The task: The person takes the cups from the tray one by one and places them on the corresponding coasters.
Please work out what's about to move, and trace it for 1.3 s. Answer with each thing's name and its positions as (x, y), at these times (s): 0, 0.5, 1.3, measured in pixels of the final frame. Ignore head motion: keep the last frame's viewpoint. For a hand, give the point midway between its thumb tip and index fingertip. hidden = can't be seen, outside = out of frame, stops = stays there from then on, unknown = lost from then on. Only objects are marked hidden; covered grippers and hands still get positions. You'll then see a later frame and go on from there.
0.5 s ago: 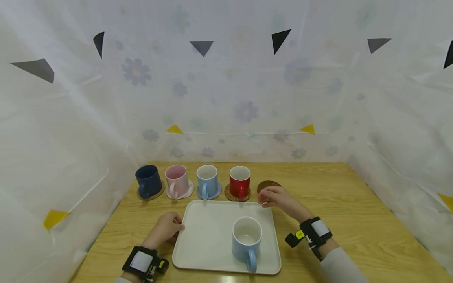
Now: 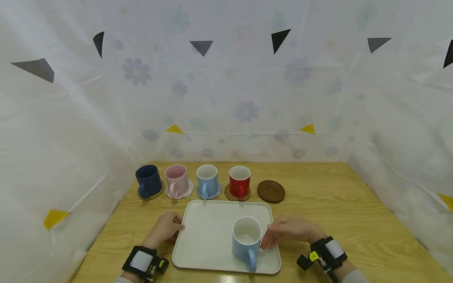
light blue mug with white interior: (247, 240) (247, 239) (247, 229)
right hand: (268, 235) (258, 261) (270, 231)

